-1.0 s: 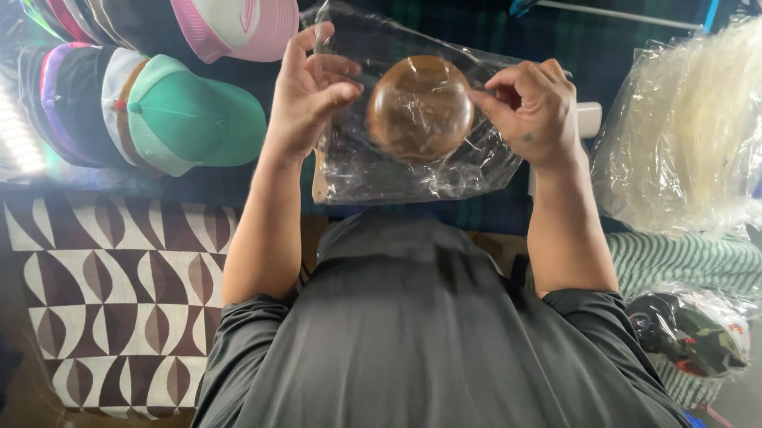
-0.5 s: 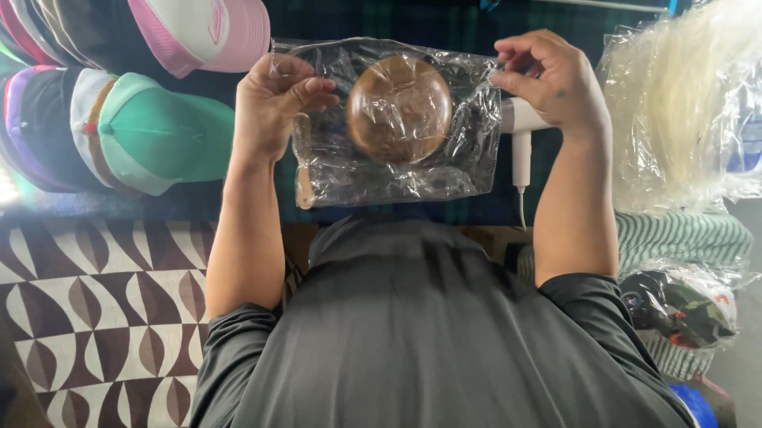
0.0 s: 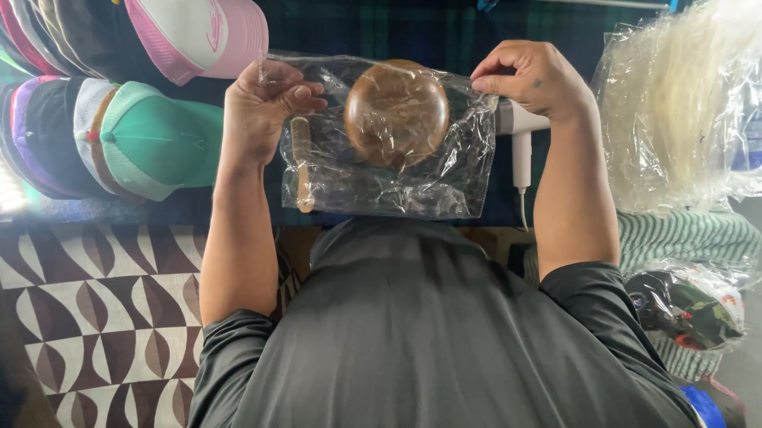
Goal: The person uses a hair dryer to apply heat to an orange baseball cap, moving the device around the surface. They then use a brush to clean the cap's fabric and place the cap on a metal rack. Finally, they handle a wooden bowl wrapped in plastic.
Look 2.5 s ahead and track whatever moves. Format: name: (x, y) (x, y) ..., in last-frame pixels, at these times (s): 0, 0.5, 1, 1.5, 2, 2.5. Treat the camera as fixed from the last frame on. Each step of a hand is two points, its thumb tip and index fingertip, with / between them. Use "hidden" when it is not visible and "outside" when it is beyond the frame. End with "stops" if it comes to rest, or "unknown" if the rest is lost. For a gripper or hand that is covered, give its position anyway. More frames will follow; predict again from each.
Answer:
clear plastic bag: (389, 138) (401, 141) (390, 143) (398, 116) (395, 104) (387, 102)
left hand: (310, 90)/(298, 82) (326, 98)/(319, 85) (308, 97)/(300, 81) (302, 143)/(299, 129) (310, 157)/(301, 135) (299, 165)/(288, 139)
right hand: (475, 82)/(474, 79) (443, 85)/(447, 61) (438, 82)/(440, 78) (467, 38)/(463, 42) (474, 32)/(466, 20) (480, 34)/(482, 34)

